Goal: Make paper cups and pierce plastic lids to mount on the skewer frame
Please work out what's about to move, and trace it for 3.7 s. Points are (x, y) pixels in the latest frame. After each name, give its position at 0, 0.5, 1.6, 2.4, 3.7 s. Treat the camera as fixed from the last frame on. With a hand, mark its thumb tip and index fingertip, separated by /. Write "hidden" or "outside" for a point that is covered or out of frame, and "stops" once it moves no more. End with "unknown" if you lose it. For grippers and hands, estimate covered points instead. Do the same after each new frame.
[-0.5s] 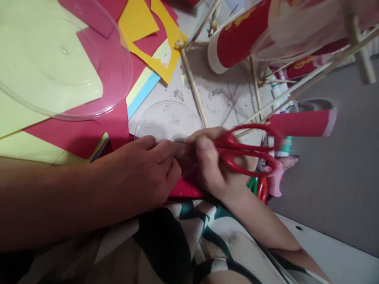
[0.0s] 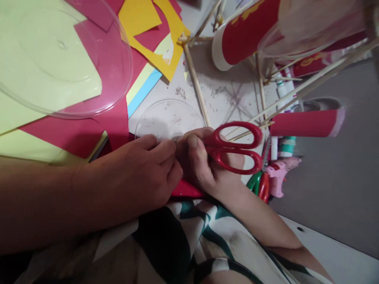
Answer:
red-handled scissors: (258, 154) (284, 159) (243, 134) (270, 142) (241, 147)
small clear plastic lid: (169, 138) (173, 138) (168, 151) (181, 137) (177, 140)
left hand: (168, 175)/(174, 163) (174, 171)/(167, 175) (171, 121)/(163, 104) (178, 141)/(183, 126) (180, 140)/(179, 127)

